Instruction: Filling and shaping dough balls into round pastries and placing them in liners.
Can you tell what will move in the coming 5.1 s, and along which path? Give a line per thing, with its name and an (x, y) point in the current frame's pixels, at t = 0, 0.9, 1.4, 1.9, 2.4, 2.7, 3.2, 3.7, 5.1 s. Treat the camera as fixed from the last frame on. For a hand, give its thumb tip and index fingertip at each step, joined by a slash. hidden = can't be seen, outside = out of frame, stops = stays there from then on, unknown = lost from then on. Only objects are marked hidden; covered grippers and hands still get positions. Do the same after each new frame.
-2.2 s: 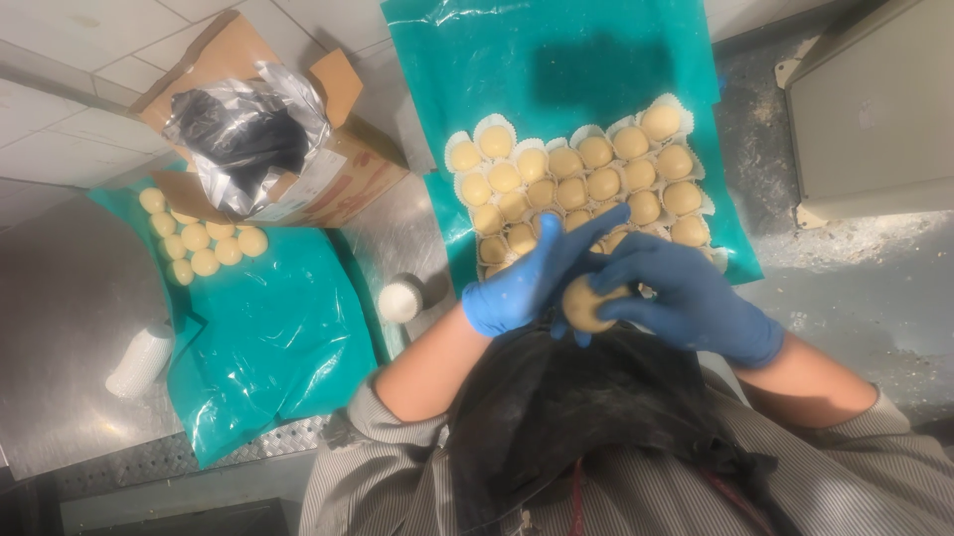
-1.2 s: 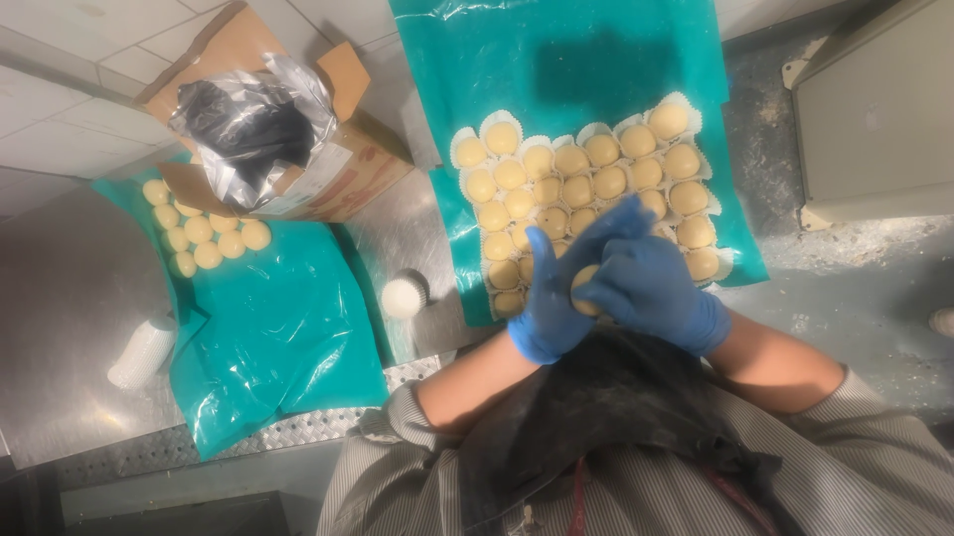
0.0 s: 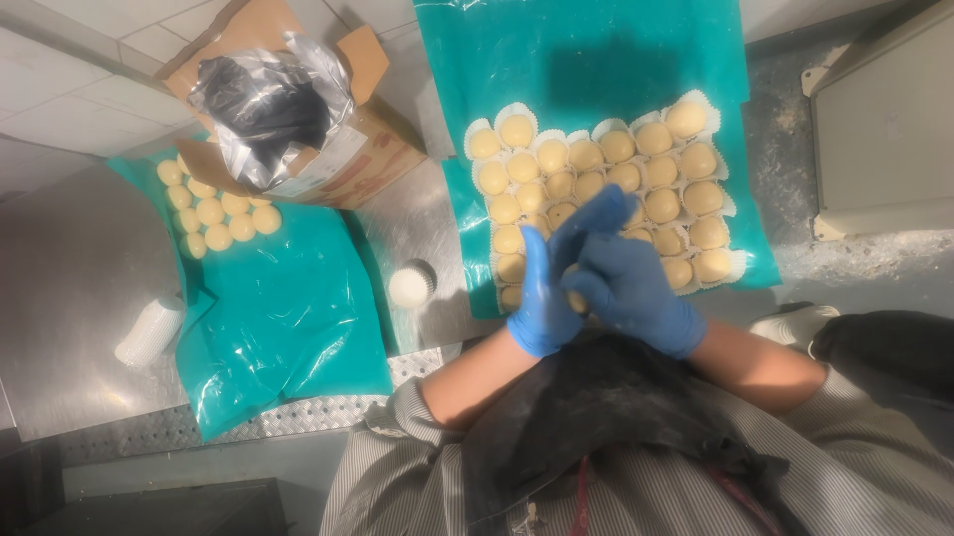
round filled dough ball: (575, 295) (576, 292) (588, 266) (575, 305) (612, 284) (630, 275) (653, 262) (655, 266) (675, 263)
left hand: (525, 222)/(613, 193) (527, 220)/(618, 210) (581, 228)/(621, 219) (497, 222)/(622, 170) (471, 223)/(572, 190) (447, 237)/(543, 170) (408, 293)/(390, 299) (402, 296)/(391, 283) (390, 297)/(390, 294)
right hand: (569, 291)/(588, 290) (562, 305)/(595, 286) (677, 254)/(640, 214) (565, 331)/(574, 295) (543, 319)/(535, 289) (511, 344)/(514, 298) (645, 242)/(633, 234) (654, 245)/(635, 241) (680, 239)/(657, 235)

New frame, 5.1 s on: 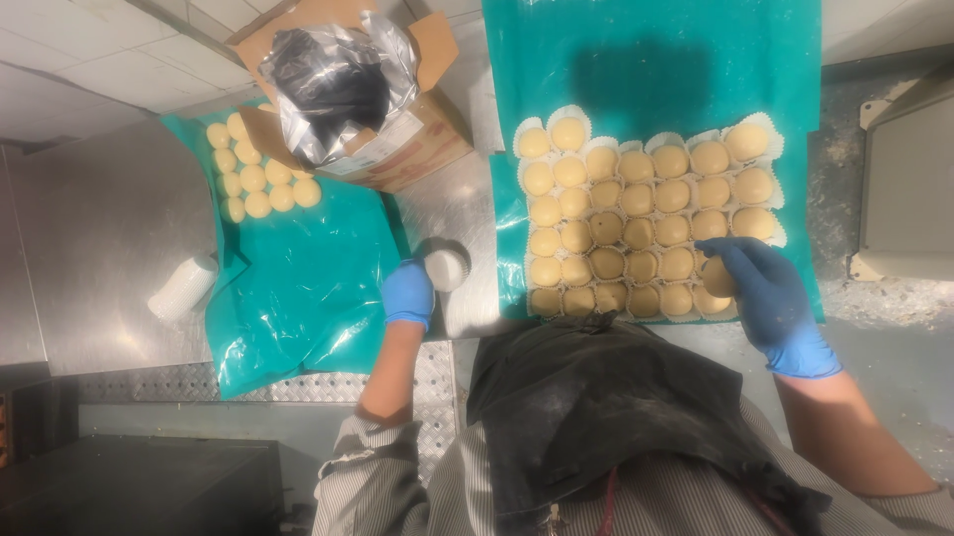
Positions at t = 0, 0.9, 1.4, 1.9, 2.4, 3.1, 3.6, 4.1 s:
round filled dough ball: (720, 277) (728, 276) (610, 287) (631, 268) (615, 242) (595, 112) (603, 118) (603, 118)
white paper liner: (444, 268) (437, 260) (604, 239) (615, 235) (613, 227) (592, 98) (604, 103) (604, 103)
pale dough piece: (306, 194) (306, 194) (306, 194) (306, 194) (306, 194) (306, 194) (306, 194) (304, 170)
left hand: (417, 275)/(417, 273) (417, 261)/(411, 260) (601, 249)/(604, 230) (605, 247)/(622, 240) (588, 245)/(602, 235) (484, 279)/(495, 265) (323, 213)/(323, 212) (338, 183)/(330, 172)
right hand: (729, 253)/(704, 247) (729, 279)/(714, 251) (627, 291)/(604, 255) (627, 281)/(632, 247) (606, 254)/(616, 207) (604, 105)/(617, 93) (636, 182)/(639, 178) (703, 263)/(700, 260)

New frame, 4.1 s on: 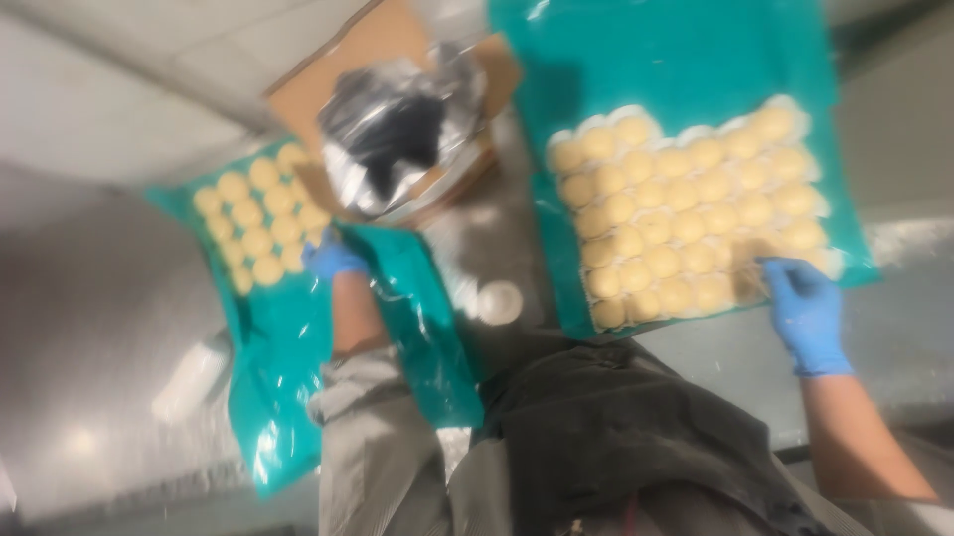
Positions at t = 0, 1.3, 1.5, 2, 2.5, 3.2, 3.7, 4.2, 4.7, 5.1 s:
pale dough piece: (316, 238) (938, 255) (939, 251) (877, 253) (861, 257) outside outside outside outside (919, 291)
left hand: (342, 243)/(330, 233) (798, 260)/(790, 230) (787, 266)/(785, 243) outside outside (811, 280)/(784, 231) (776, 282)/(779, 264) (787, 279)/(781, 267) (804, 279)/(805, 259) (803, 287)/(798, 272)
right hand: (771, 270)/(765, 266) (787, 259)/(792, 249) (787, 264)/(798, 229) (811, 245)/(792, 228) (813, 243)/(792, 225) (811, 245)/(818, 246) (799, 281)/(804, 255) (795, 299)/(788, 245) (788, 293)/(777, 258) (773, 289)/(778, 266)

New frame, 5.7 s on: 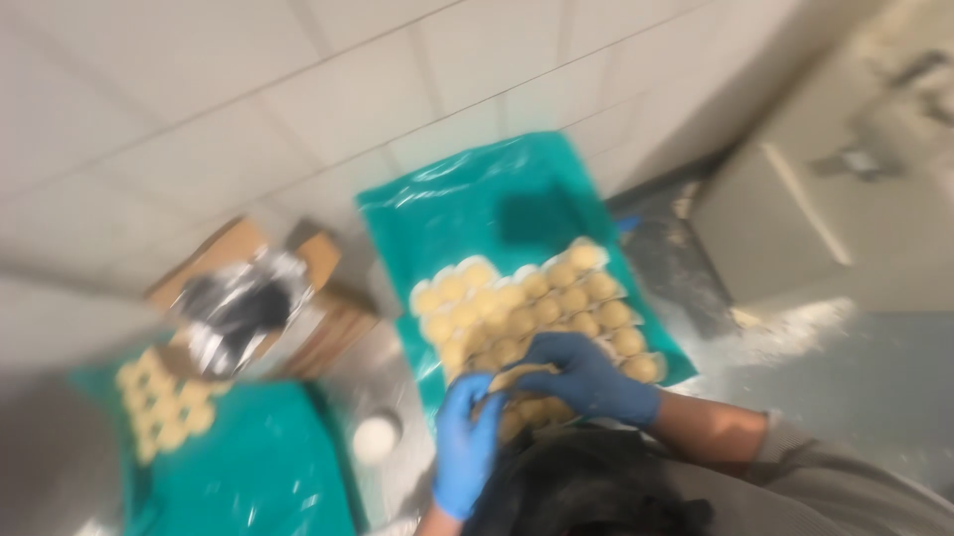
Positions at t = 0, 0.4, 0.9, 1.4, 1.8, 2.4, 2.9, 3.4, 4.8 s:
pale dough piece: (520, 375) (531, 367) (531, 372) (487, 397) (373, 431) (279, 493) (266, 479) (238, 396) (231, 386)
left hand: (506, 399)/(498, 383) (513, 399)/(509, 372) (507, 392)/(508, 385) (468, 410)/(465, 393) (365, 443)/(382, 405) (259, 497)/(272, 461) (223, 506)/(256, 453) (187, 423)/(219, 371) (169, 425)/(203, 366)
right hand: (524, 388)/(520, 376) (529, 375)/(525, 369) (531, 393)/(529, 364) (489, 413)/(482, 381) (388, 427)/(386, 424) (313, 321)/(327, 300) (316, 308)/(333, 293) (235, 315)/(225, 316) (216, 313)/(207, 327)

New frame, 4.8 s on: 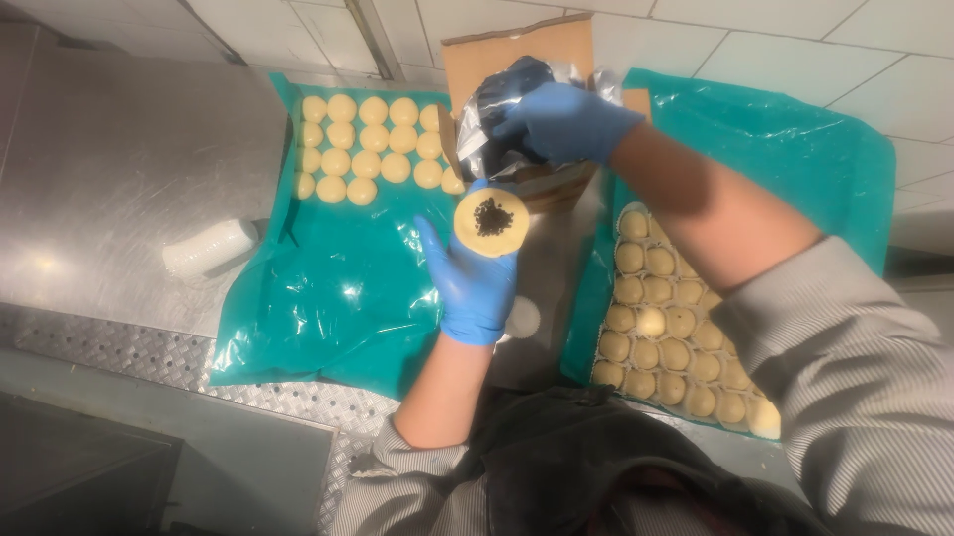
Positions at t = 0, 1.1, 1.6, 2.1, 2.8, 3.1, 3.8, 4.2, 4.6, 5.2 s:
pale dough piece: (490, 222) (473, 275) (463, 274) (517, 222) (804, 311) (875, 384) (848, 389) (848, 419) (858, 440) (882, 408)
pinch of dark filling: (492, 219) (474, 271) (464, 269) (519, 216) (806, 307) (876, 380) (861, 409) (854, 424) (861, 437) hidden
left hand: (419, 220)/(476, 184) (400, 254)/(469, 233) (392, 258)/(453, 230) (456, 203)/(507, 185) (811, 307)/(829, 277) (893, 347)/(891, 353) (888, 409)/(879, 382) (912, 423)/(893, 406) (857, 447)/(927, 436) (901, 412)/(911, 394)
right hand: (515, 136)/(492, 144) (548, 184)/(558, 179) (535, 190)/(546, 182) (526, 198)/(513, 192) (849, 335)/(848, 318) (912, 403)/(907, 379) (879, 417)/(876, 402) (876, 429)/(876, 418) (874, 450)/(879, 430) (906, 443)/(921, 431)

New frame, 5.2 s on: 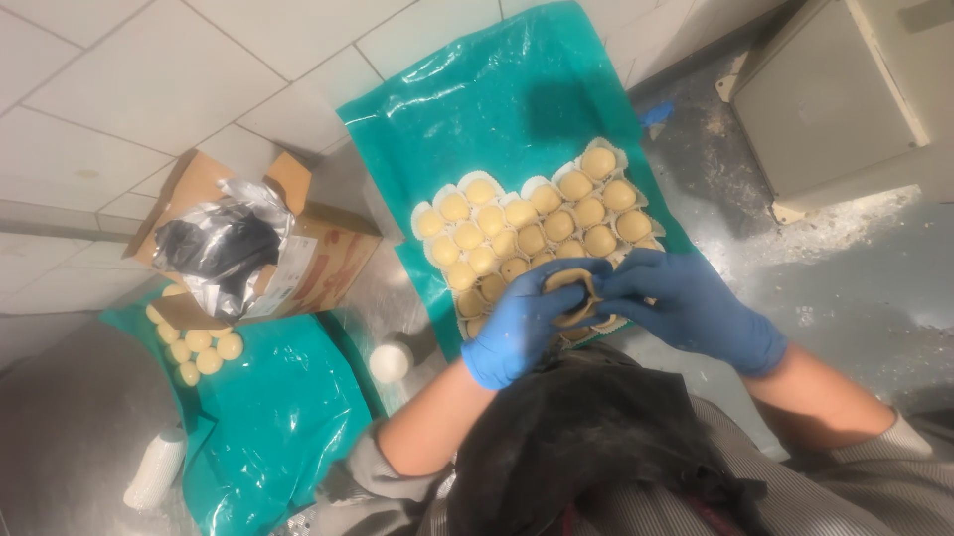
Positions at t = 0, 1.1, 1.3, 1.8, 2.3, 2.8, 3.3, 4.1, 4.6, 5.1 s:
pale dough piece: (569, 295) (577, 318) (575, 306) (579, 327) (586, 336) (575, 333) (582, 361) (561, 350) (546, 346) hidden
left hand: (578, 290)/(590, 264) (564, 312)/(584, 274) (567, 303)/(589, 272) (568, 314)/(591, 271) (589, 330)/(610, 316) (568, 299)/(606, 260) (537, 257)/(628, 275) (488, 304)/(577, 247) (467, 301)/(558, 249) (516, 332)/(535, 273)
right hand: (603, 310)/(605, 293) (600, 323)/(608, 307) (597, 320)/(596, 299) (596, 333)/(602, 311) (593, 356)/(582, 330) (591, 360)/(600, 344) (575, 394)/(573, 341) (566, 354)/(576, 334) (543, 363)/(568, 338) (544, 361)/(568, 325)

